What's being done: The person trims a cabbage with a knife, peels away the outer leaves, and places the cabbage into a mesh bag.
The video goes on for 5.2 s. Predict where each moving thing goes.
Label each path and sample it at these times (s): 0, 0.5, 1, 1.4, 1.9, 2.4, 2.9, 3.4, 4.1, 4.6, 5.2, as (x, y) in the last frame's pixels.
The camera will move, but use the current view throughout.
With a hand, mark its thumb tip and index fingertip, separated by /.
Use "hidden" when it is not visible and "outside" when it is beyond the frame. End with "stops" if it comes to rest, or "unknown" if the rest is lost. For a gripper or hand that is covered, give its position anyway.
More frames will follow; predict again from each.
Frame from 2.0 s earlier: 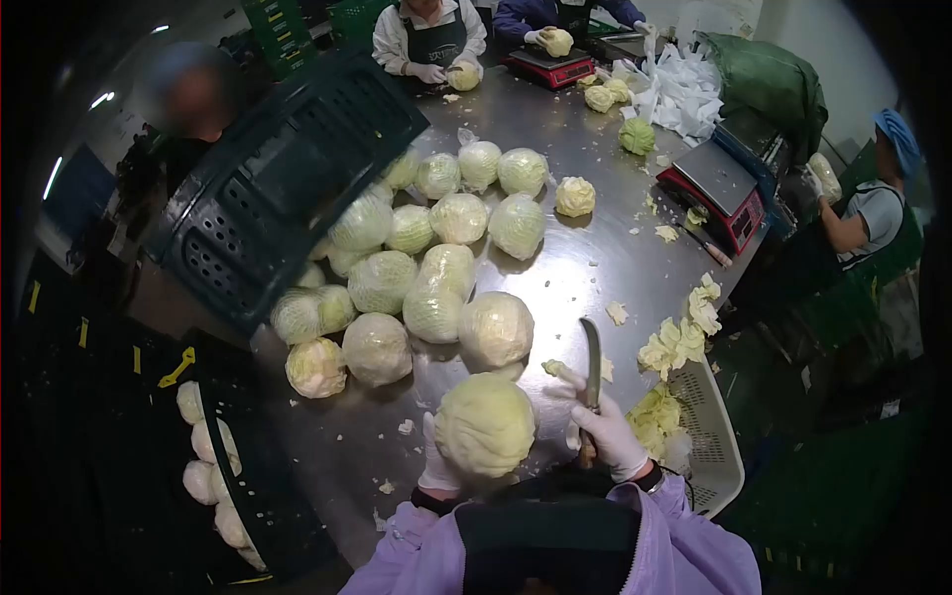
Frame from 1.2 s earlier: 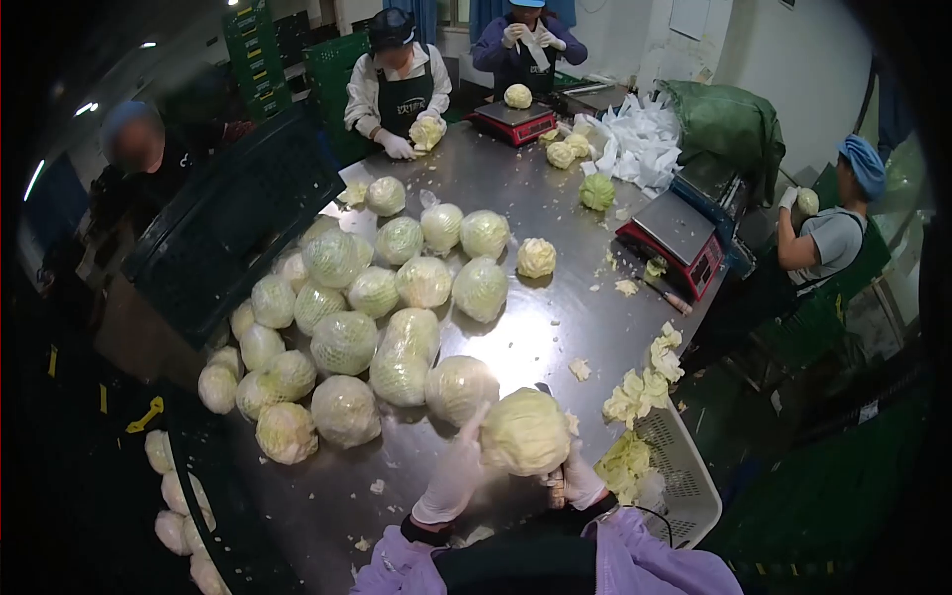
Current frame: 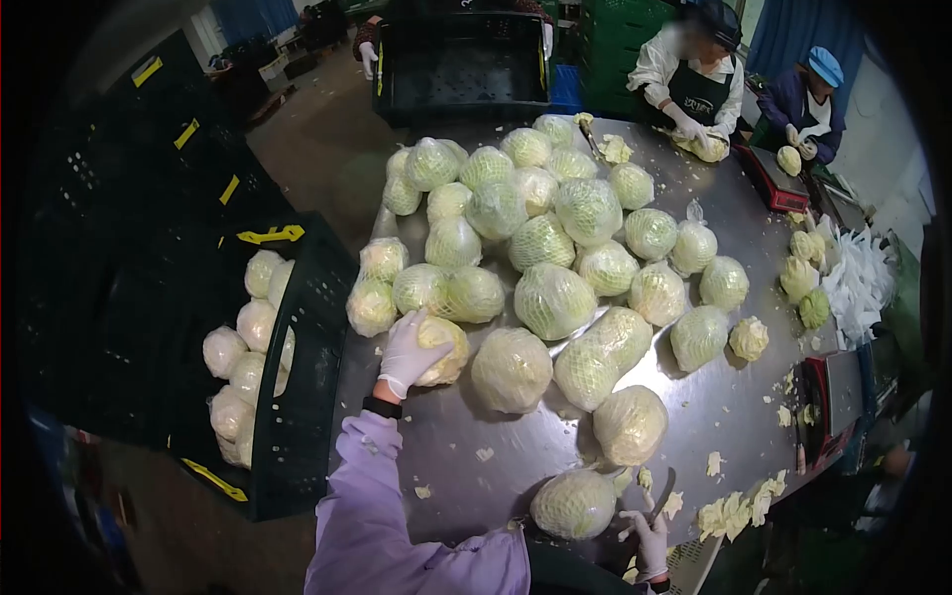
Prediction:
curved knife with wooden handle: (659, 503) (648, 515) (636, 528) (624, 540) (618, 538) (613, 537) (636, 534) (649, 510) (643, 536) hidden hidden
yellowish cabbage: (436, 351) (422, 381) (412, 437) (572, 535) (608, 538) (612, 531) (611, 535) (612, 543) (610, 546) (599, 548) (575, 537)
light green cabbage: (574, 504) (556, 465) (555, 442) stops
white mesh and plastic wrapping: (574, 504) (556, 465) (555, 442) stops
left hand: (445, 345)/(419, 310) (427, 405)/(387, 353) (397, 435)/(402, 404) (551, 534)/(551, 497) (597, 545)/(598, 496) (605, 533)/(603, 490) (602, 540)/(602, 493) (603, 551)/(611, 499) (602, 548)/(605, 509) (578, 566)/(604, 527) (567, 537)/(572, 494)
right hand: (637, 516)/(647, 495) (554, 496)/(601, 455) (596, 505)/(608, 477) (605, 555)/(605, 530) (605, 575)/(617, 558) (607, 559)/(611, 558) (626, 549)/(639, 529) (641, 524)/(639, 519) (639, 537)/(650, 525) (612, 522)/(628, 503) (612, 524)/(618, 519)

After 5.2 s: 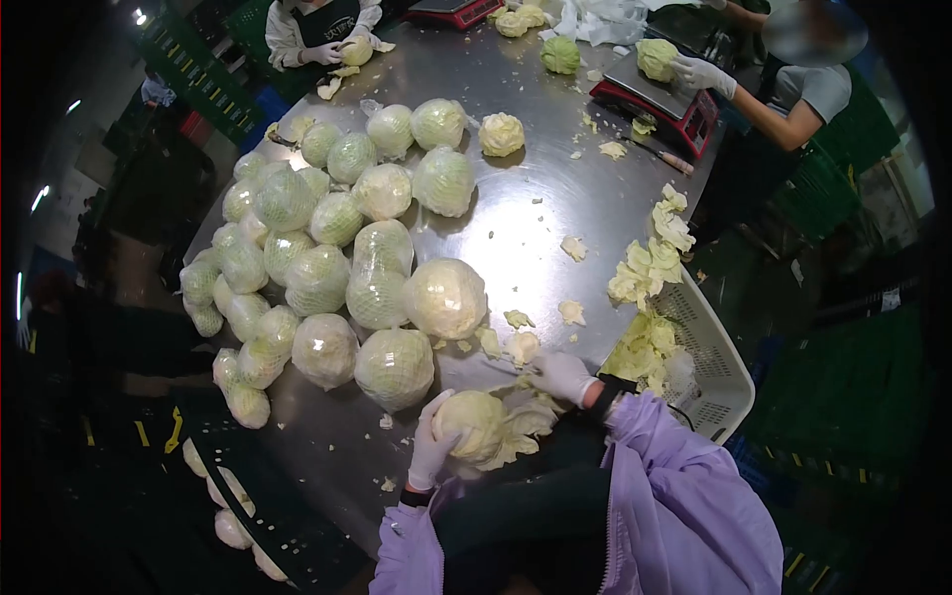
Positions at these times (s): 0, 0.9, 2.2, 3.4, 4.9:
curved knife with wooden handle: hidden (538, 354) (585, 357) (572, 345) (547, 367)
yellowish cabbage: (470, 425) (510, 395) (505, 403) (503, 399) (508, 405)
left hand: (470, 430)/(448, 393) (473, 419)/(485, 405) (501, 418)/(475, 381) (498, 412)/(473, 379) (504, 423)/(483, 388)
right hand: (526, 379)/(533, 369) (526, 392)/(527, 354) (585, 359)/(580, 354) (567, 349)/(573, 336) (540, 389)/(544, 377)

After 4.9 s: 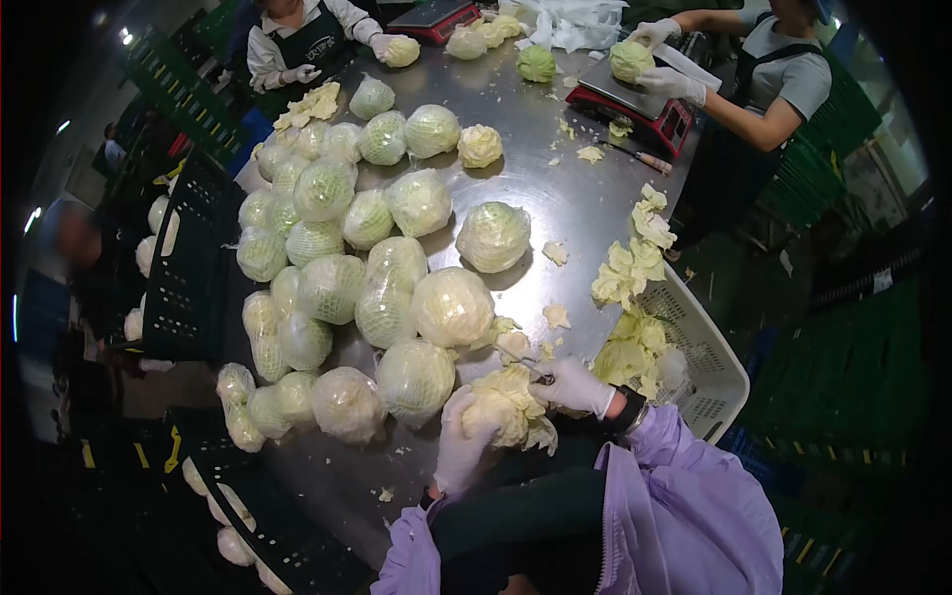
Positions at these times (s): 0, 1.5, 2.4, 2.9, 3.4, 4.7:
curved knife with wooden handle: (533, 370) (578, 362) (566, 354) (654, 347) (607, 367) (559, 375)
yellowish cabbage: (497, 409) (504, 415) (496, 390) (509, 394) (529, 381) (538, 382)
left hand: (494, 427)/(472, 394) (509, 440)/(482, 390) (525, 409)/(522, 367) (540, 400)/(533, 354) (474, 387)/(514, 363) (550, 390)/(509, 363)
right hand: (527, 391)/(531, 380) (586, 383)/(580, 368) (555, 358)/(547, 368) (638, 388)/(637, 383) (600, 382)/(591, 345) (568, 384)/(570, 359)

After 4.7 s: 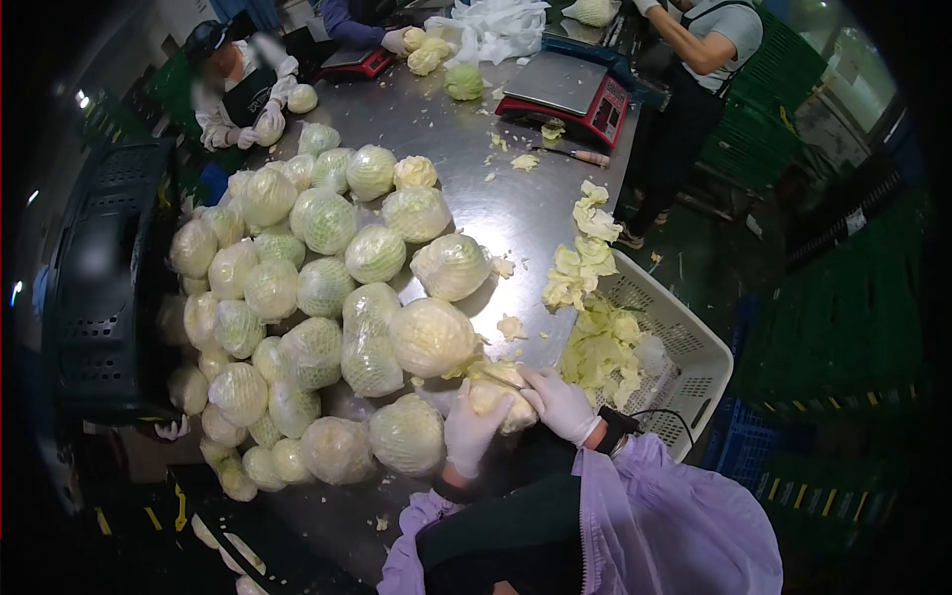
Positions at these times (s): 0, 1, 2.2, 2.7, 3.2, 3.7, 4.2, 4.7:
curved knife with wooden handle: (515, 385) (598, 341) (528, 393) (528, 402) (545, 404) (555, 397) (548, 352) (573, 307)
yellowish cabbage: (498, 396) (507, 407) (511, 409) (501, 415) (511, 419) (498, 422) (474, 388) (479, 378)
left hand: (509, 401)/(467, 381) (507, 425)/(479, 394) (512, 425)/(483, 396) (516, 442)/(467, 398) (525, 451)/(482, 397) (515, 453)/(472, 399) (463, 419)/(480, 385) (429, 382)/(470, 361)
right hand: (525, 393)/(523, 368) (598, 350)/(596, 333) (530, 397)/(536, 373) (520, 434)/(529, 391) (551, 433)/(538, 405) (545, 405)/(545, 396) (538, 416)/(546, 349) (566, 316)/(570, 288)

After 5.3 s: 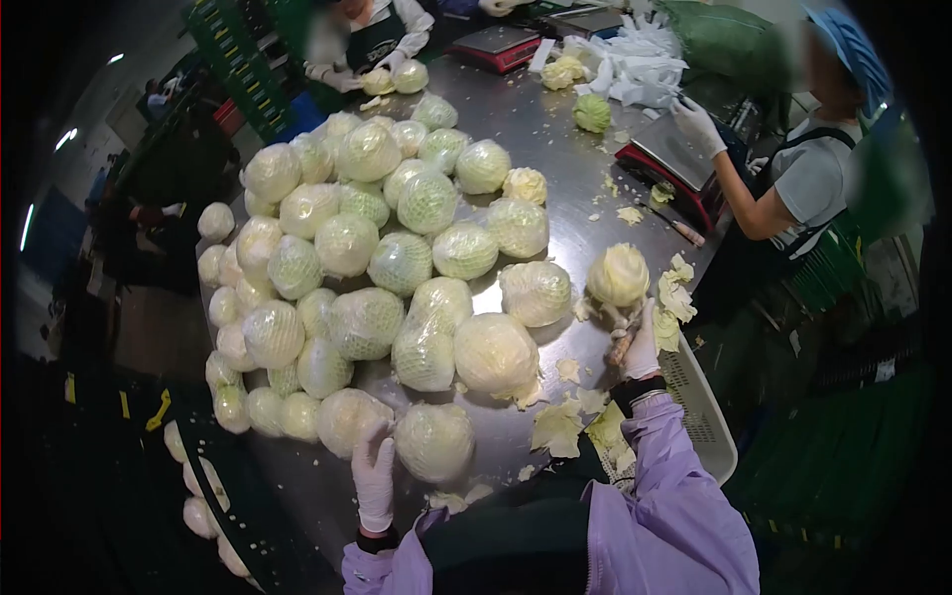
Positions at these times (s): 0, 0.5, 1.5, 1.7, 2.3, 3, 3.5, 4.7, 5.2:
curved knife with wooden handle: (622, 336) (607, 372) (572, 441) (582, 448) (561, 449) (567, 473) (564, 445) hidden hidden
yellowish cabbage: (617, 275) (693, 134) stops
light green cabbage: (434, 442) (434, 439) (520, 453) (529, 452) (541, 443) (542, 445) (543, 444) (475, 442) (532, 453)
white mesh and plastic wrapping: (434, 442) (434, 439) (520, 453) (529, 452) (541, 443) (542, 445) (543, 444) (475, 442) (532, 453)
pile of loose cabbage leaves: (671, 302) (671, 302) (671, 302) (671, 302) (671, 302) (671, 302) (671, 302) (623, 394) (638, 423)
left hand: (390, 442)/(383, 422) (446, 466)/(386, 431) (526, 489)/(501, 439) (536, 484)/(516, 433) (553, 463)/(527, 417) (547, 464)/(523, 419) (554, 463)/(534, 419) (464, 472)/(433, 427) (530, 493)/(513, 436)
right hand: (655, 298)/(629, 292) (601, 392)/(610, 367) (551, 445)/(548, 432) (566, 459)/(568, 445) (565, 474)/(575, 470) (572, 485)/(580, 481) (567, 465)/(571, 460) (623, 358)/(620, 345) (548, 448)/(564, 419)

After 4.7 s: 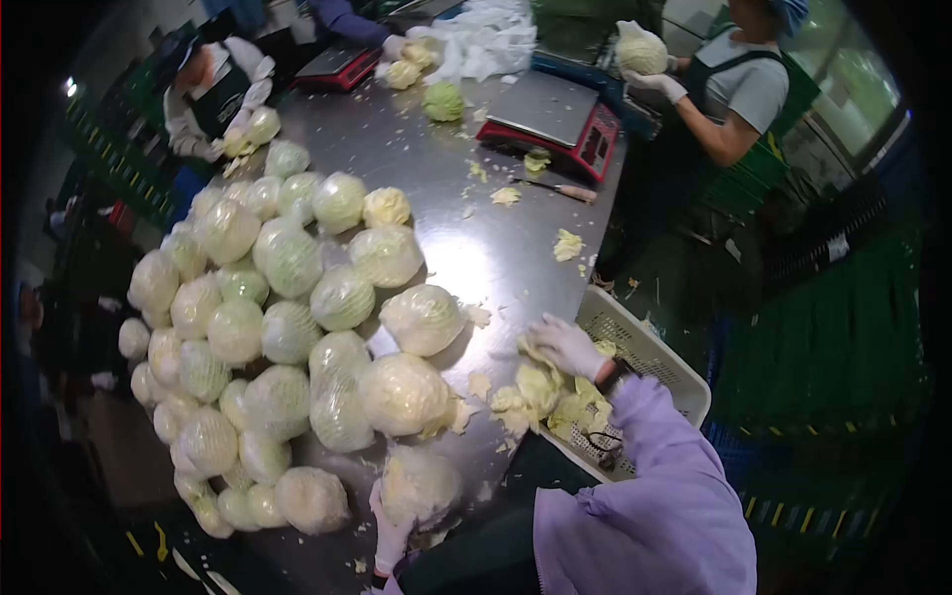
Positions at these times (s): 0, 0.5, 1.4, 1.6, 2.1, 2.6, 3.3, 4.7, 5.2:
curved knife with wooden handle: hidden hidden (501, 487) (490, 452) (493, 429) (521, 388) hidden (483, 453) (484, 437)
light green cabbage: (419, 483) (471, 484) (441, 516) (457, 501) (461, 505) (467, 452) (427, 471) (463, 465) (465, 453)
white mesh and plastic wrapping: (419, 483) (465, 492) (473, 534) (474, 523) (474, 515) (481, 426) (521, 466) (600, 440) (600, 440)
pile of loose cabbage leaves: (547, 393) (559, 433) stops
left hand: (418, 516)/(377, 481) (486, 519)/(441, 478) (358, 501)/(372, 504) (412, 509)/(392, 483) (470, 532)/(454, 470) (519, 483)/(472, 433) (425, 496)/(398, 448) (467, 473)/(425, 443) (472, 453)/(433, 428)
right hand: (538, 352)/(531, 340) (485, 473)/(491, 440) (491, 523)/(501, 514) (479, 471)/(467, 469) (499, 449)/(471, 462) (517, 378)/(486, 383) (607, 402)/(621, 378) (499, 470)/(495, 436) (492, 447)/(495, 422)

